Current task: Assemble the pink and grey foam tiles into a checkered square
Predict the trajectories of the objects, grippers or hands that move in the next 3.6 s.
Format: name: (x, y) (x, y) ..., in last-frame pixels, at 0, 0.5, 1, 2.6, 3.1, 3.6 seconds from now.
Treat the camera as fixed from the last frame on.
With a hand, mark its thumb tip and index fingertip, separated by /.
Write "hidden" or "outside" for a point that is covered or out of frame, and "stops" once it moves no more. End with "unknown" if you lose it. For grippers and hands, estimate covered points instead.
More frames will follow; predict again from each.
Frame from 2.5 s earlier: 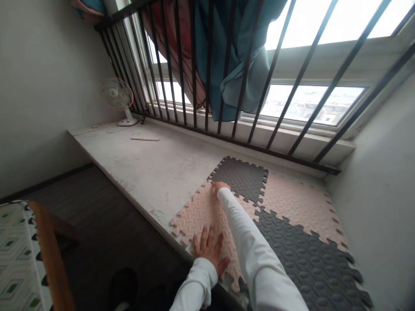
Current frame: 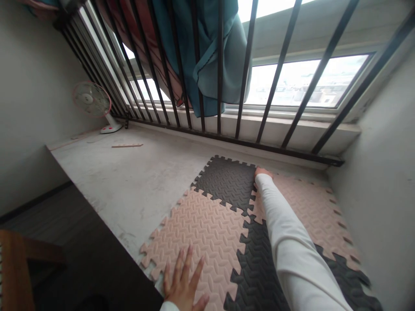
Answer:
pink foam tile: (198, 241) (198, 241) (198, 241) (195, 237) (195, 233) (194, 233)
pink foam tile: (301, 212) (301, 212) (301, 212) (301, 228) (302, 225) (302, 223)
grey foam tile: (285, 276) (285, 276) (285, 276) outside outside outside
left hand: (198, 289)/(202, 260) (199, 289)/(203, 258) (206, 280)/(204, 252) outside/(194, 305) (200, 310)/(199, 301) (203, 305)/(202, 295)
right hand: (257, 174)/(257, 170) (256, 174)/(255, 171) (292, 310)/(286, 287) unknown

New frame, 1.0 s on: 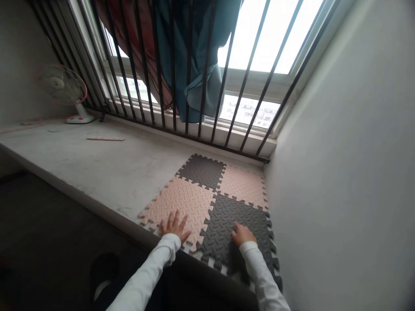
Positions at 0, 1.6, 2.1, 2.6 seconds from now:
left hand: (188, 230)/(186, 215) (180, 247)/(181, 240) (185, 242)/(184, 239) (188, 236)/(186, 234)

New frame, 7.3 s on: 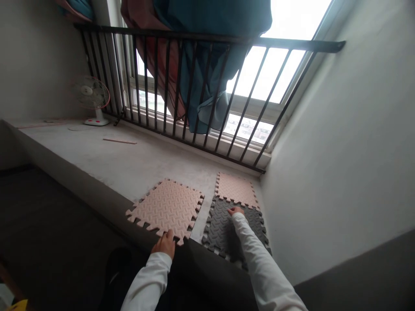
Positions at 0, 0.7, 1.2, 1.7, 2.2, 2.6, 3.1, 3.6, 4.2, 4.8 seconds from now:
pink foam tile: (236, 189) (237, 187) (193, 189) (174, 204) (174, 203) (171, 206) (170, 206) (169, 205) (168, 204) (161, 211)
grey foam tile: (234, 230) (234, 230) (234, 230) (234, 230) (234, 230) (234, 230) (234, 230) (234, 230) (235, 227) (184, 192)
right hand: (228, 209)/(230, 210) (228, 191)/(233, 194) (188, 203)/(189, 197) unknown

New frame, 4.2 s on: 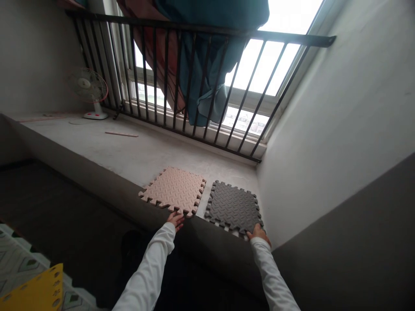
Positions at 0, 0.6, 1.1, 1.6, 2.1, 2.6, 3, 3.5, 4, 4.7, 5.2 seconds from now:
pink foam tile: (174, 189) (169, 194) hidden hidden hidden hidden hidden hidden hidden hidden (159, 178)
grey foam tile: (234, 206) (190, 177) (175, 189) (176, 188) (177, 188) (177, 188) (177, 186) (171, 179) (160, 176) (164, 177) (229, 207)
left hand: (183, 214)/(178, 210) (182, 213)/(179, 210) (175, 212)/(173, 209) (181, 216)/(179, 209) (182, 217)/(180, 209) (180, 213)/(177, 210) (175, 213)/(173, 212) (176, 213)/(174, 211) (172, 215)/(167, 211) (171, 218)/(166, 212) (175, 216)/(171, 212)
right hand: (249, 231)/(255, 229) (201, 200)/(205, 200) (196, 213)/(197, 208) (196, 211)/(195, 206) (196, 211)/(195, 207) (191, 213)/(190, 216) (191, 205)/(199, 208) (180, 197)/(188, 195) (167, 197)/(171, 195) (183, 197)/(180, 194) (261, 233)/(252, 227)

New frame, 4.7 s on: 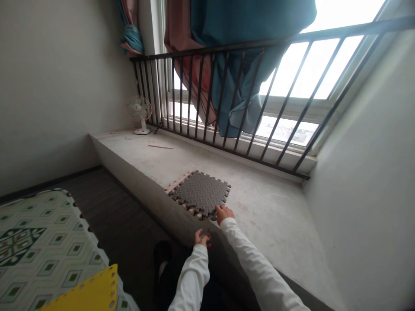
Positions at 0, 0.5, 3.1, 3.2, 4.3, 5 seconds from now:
pink foam tile: hidden (195, 192) (217, 202) (242, 219) (232, 206) (228, 206)
grey foam tile: (201, 192) (273, 235) (291, 244) stops
left hand: (207, 237)/(202, 228) (211, 236)/(207, 230) (219, 227)/(217, 227) (241, 248)/(238, 247) (228, 250)/(229, 240) (225, 249)/(226, 240)
right hand: (220, 215)/(216, 211) (328, 283)/(311, 270) (285, 305)/(281, 288) (275, 277)/(272, 268) (245, 219)/(250, 213) (240, 237)/(246, 226)

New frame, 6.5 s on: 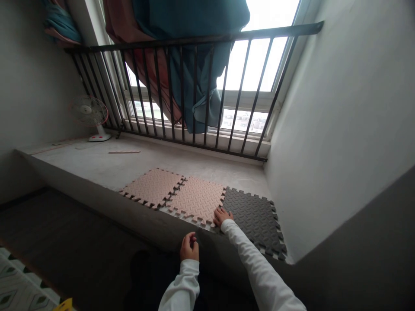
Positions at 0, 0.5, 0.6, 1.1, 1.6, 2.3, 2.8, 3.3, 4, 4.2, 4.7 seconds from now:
pink foam tile: (153, 187) (153, 187) (153, 187) (153, 187) (153, 187) (153, 187) (153, 187) (153, 187) (172, 186) (206, 190) (247, 197)
left hand: (193, 241)/(194, 233) (195, 238)/(196, 231) (195, 239)/(196, 232) (194, 239)/(195, 232) (200, 237)/(201, 230) (203, 237)/(204, 231) (202, 236)/(203, 230) (165, 212)/(163, 207) (183, 197)/(182, 197) (225, 212)/(226, 206) (212, 216)/(203, 207)
right hand: (214, 218)/(212, 210) (214, 221)/(215, 212) (213, 221)/(215, 212) (217, 206)/(218, 200) (222, 199)/(220, 200) (220, 195)/(221, 192) (220, 193)/(224, 188) (225, 195)/(225, 191) (253, 251)/(250, 248) (251, 254)/(248, 250) (238, 221)/(246, 211)

